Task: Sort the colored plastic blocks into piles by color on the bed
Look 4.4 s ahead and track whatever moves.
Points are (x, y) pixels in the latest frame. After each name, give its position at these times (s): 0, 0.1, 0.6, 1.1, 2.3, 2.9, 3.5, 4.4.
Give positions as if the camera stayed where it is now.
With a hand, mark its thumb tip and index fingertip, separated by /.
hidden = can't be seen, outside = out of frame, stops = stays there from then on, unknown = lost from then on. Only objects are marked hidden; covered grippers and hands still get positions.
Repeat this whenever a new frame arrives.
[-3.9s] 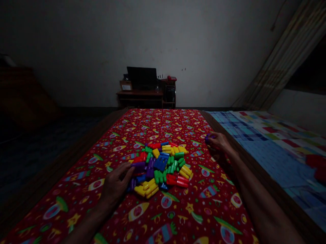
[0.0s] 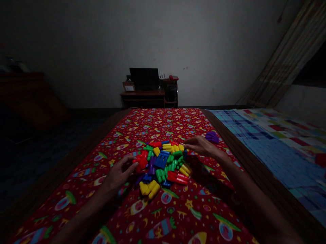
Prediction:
red block: (140, 162) (142, 162) (156, 172) (158, 180) stops
purple block: (152, 166) (152, 166) hidden hidden (151, 165) (180, 140) (208, 136) (207, 137)
left hand: (140, 163)/(137, 163) (142, 164)/(139, 164) (155, 175)/(155, 172) (151, 169)/(151, 157) (152, 168)/(151, 160) (149, 168)/(151, 163) (148, 151)/(153, 148) (168, 153)/(171, 150)
right hand: (186, 146)/(188, 150) (178, 149)/(177, 152) (161, 173)/(157, 167) (163, 170)/(165, 172) (194, 134)/(192, 135) (184, 140)/(181, 142) (214, 131)/(213, 132) (171, 151)/(167, 147)

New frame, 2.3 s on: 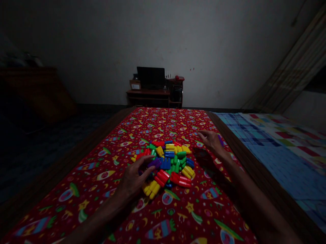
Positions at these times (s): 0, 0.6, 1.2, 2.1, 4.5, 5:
purple block: (154, 164) (185, 140) (212, 139) (212, 139) hidden hidden
purple block: hidden hidden hidden (170, 150) (214, 139) (214, 139)
purple block: hidden hidden hidden hidden (134, 163) (170, 169)
left hand: (155, 166)/(154, 158) (152, 167)/(154, 162) (151, 150)/(157, 147) (172, 153)/(175, 150) (131, 162)/(132, 163) (157, 157)/(159, 158)
right hand: (198, 135)/(196, 136) (188, 141)/(185, 143) (219, 133)/(217, 135) (175, 151)/(171, 147) (216, 128)/(214, 132) (177, 152)/(176, 156)

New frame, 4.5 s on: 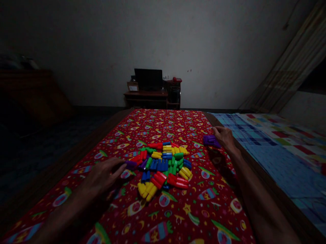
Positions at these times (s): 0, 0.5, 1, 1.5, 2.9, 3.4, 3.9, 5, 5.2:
red block: (158, 180) (158, 180) (158, 180) (158, 180) (158, 180) (158, 180) (158, 180) (158, 180) (156, 190)
purple block: (131, 165) (167, 170) (190, 152) (206, 139) (208, 140) hidden hidden hidden hidden
purple block: hidden hidden hidden hidden hidden (152, 155) (189, 138) (211, 143) (211, 143)
yellow block: (149, 192) (149, 192) (149, 192) (149, 192) (149, 192) (149, 192) (149, 192) (149, 192) (145, 199)
red block: (182, 183) (182, 183) (182, 183) (182, 183) (182, 183) (182, 183) (182, 183) (182, 183) (185, 194)
left hand: (128, 165)/(129, 166) (154, 159)/(156, 159) (145, 169)/(150, 161) (145, 170)/(149, 164) (147, 162)/(151, 155) (150, 155)/(149, 154) (151, 157)/(153, 156) (153, 143)/(157, 138) (151, 151)/(156, 148)
right hand: (213, 129)/(211, 133) (174, 153)/(173, 157) (169, 182)/(166, 179) (207, 141)/(207, 142) (213, 141)/(218, 146) (193, 140)/(189, 141) (192, 139)/(191, 140) (171, 146)/(166, 142) (168, 151)/(161, 147)

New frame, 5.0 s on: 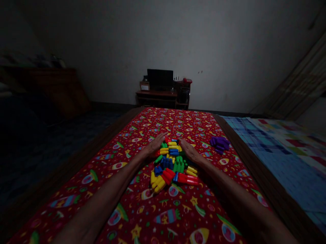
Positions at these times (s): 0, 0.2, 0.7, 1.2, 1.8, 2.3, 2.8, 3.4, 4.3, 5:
yellow block: hidden hidden hidden hidden (192, 142) (196, 142) (197, 141) stops
yellow block: hidden hidden hidden hidden (181, 147) (181, 147) (181, 147) (181, 145) (197, 140) hidden
red block: (192, 180) (193, 186) stops
left hand: (164, 139)/(167, 135) (162, 146)/(166, 144) (171, 190)/(179, 177) (158, 168)/(163, 161) (154, 165)/(159, 160) stops
right hand: (181, 143)/(176, 139) (179, 147)/(171, 143) (180, 159)/(179, 152) (182, 154)/(181, 148) (196, 139)/(194, 140) (200, 135)/(197, 133) (194, 144)/(190, 138) (182, 148)/(179, 148) (176, 145)/(170, 140) (184, 147)/(180, 147)

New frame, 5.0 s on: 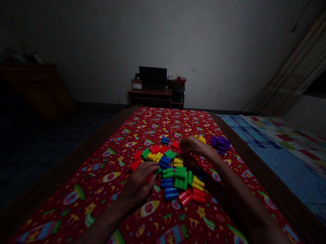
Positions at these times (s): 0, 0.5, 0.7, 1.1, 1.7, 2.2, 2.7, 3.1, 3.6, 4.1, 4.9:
yellow block: (178, 163) (190, 137) (194, 138) (191, 141) (191, 141) (191, 141) hidden hidden hidden hidden hidden
yellow block: (158, 157) (158, 157) (158, 157) (158, 157) (158, 157) (156, 161) (196, 142) (197, 141) hidden hidden hidden
yellow block: (152, 157) (152, 157) (152, 157) (152, 157) (152, 157) (152, 156) (157, 157) (158, 155) (187, 134) (190, 140) hidden
left hand: (154, 174)/(160, 169) (154, 175)/(160, 169) (154, 174)/(160, 169) (155, 175)/(160, 169) (152, 176)/(161, 172) (149, 163)/(152, 156) (156, 162)/(157, 156) (156, 157)/(155, 156) (168, 148)/(168, 146) (141, 145)/(144, 143) (159, 151)/(162, 149)
right hand: (185, 150)/(181, 150) (189, 141)/(189, 138) (197, 138)/(195, 135) (170, 151)/(166, 147) (158, 160)/(159, 159) (158, 163)/(157, 158) (196, 141)/(193, 140) (197, 138)/(195, 138) (187, 139)/(185, 137) (185, 141)/(183, 140) (183, 148)/(178, 148)

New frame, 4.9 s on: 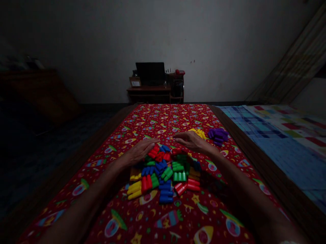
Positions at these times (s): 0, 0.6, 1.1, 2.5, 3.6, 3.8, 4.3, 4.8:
yellow block: (134, 190) (137, 195) (139, 199) (178, 134) (195, 138) (195, 138) hidden hidden
yellow block: (135, 175) (135, 175) (135, 175) hidden (155, 154) (164, 149) (198, 134) (196, 135)
yellow block: (194, 174) (192, 162) (190, 153) hidden hidden hidden hidden hidden
red block: (194, 185) (185, 181) (189, 187) stops
left hand: (154, 146)/(159, 144) (162, 175)/(160, 156) (147, 193)/(148, 172) (161, 152)/(164, 143) (154, 158)/(156, 143) (158, 157)/(159, 146) (150, 151)/(153, 147) (145, 150)/(150, 145)
right hand: (177, 142)/(172, 142) (188, 176)/(180, 167) (189, 148)/(184, 147) (181, 138)/(176, 132) (163, 156)/(156, 149) (170, 147)/(166, 145) (202, 137)/(199, 134) (175, 147)/(172, 143)

